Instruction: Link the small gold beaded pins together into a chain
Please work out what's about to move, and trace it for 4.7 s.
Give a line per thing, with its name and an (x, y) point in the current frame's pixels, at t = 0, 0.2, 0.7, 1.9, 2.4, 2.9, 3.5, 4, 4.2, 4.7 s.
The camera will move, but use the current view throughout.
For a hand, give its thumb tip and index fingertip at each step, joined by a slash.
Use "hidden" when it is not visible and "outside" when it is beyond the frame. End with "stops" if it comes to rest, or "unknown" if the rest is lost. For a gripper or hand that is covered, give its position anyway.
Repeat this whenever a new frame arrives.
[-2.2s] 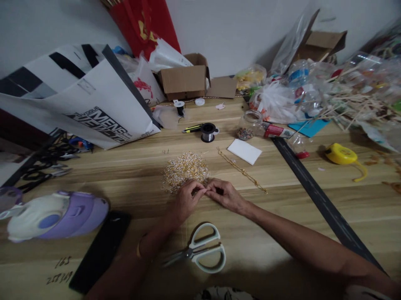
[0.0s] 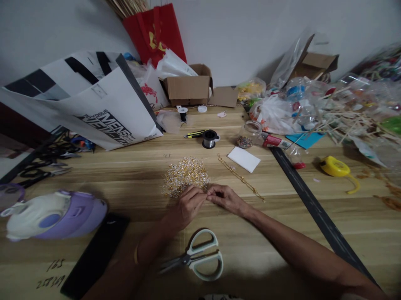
right hand: (207, 198)/(209, 201) (207, 197)/(209, 200) (207, 197)/(208, 198) (208, 196)/(209, 199) (209, 196)/(210, 199) (208, 196)/(210, 199) (208, 195)/(210, 198) (212, 187)/(214, 191) (214, 185)/(215, 189) (213, 190)/(214, 193)

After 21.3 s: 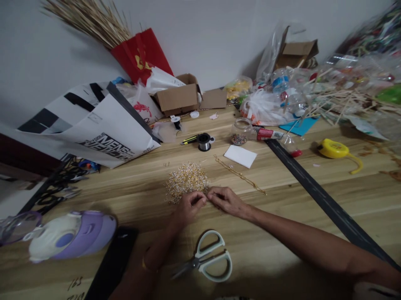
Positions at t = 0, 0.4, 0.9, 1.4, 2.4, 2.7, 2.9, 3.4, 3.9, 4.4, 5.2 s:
right hand: (209, 196)/(211, 204) (209, 196)/(211, 202) (209, 197)/(211, 202) (209, 196)/(211, 202) (208, 199)/(209, 203) (207, 203)/(208, 207) stops

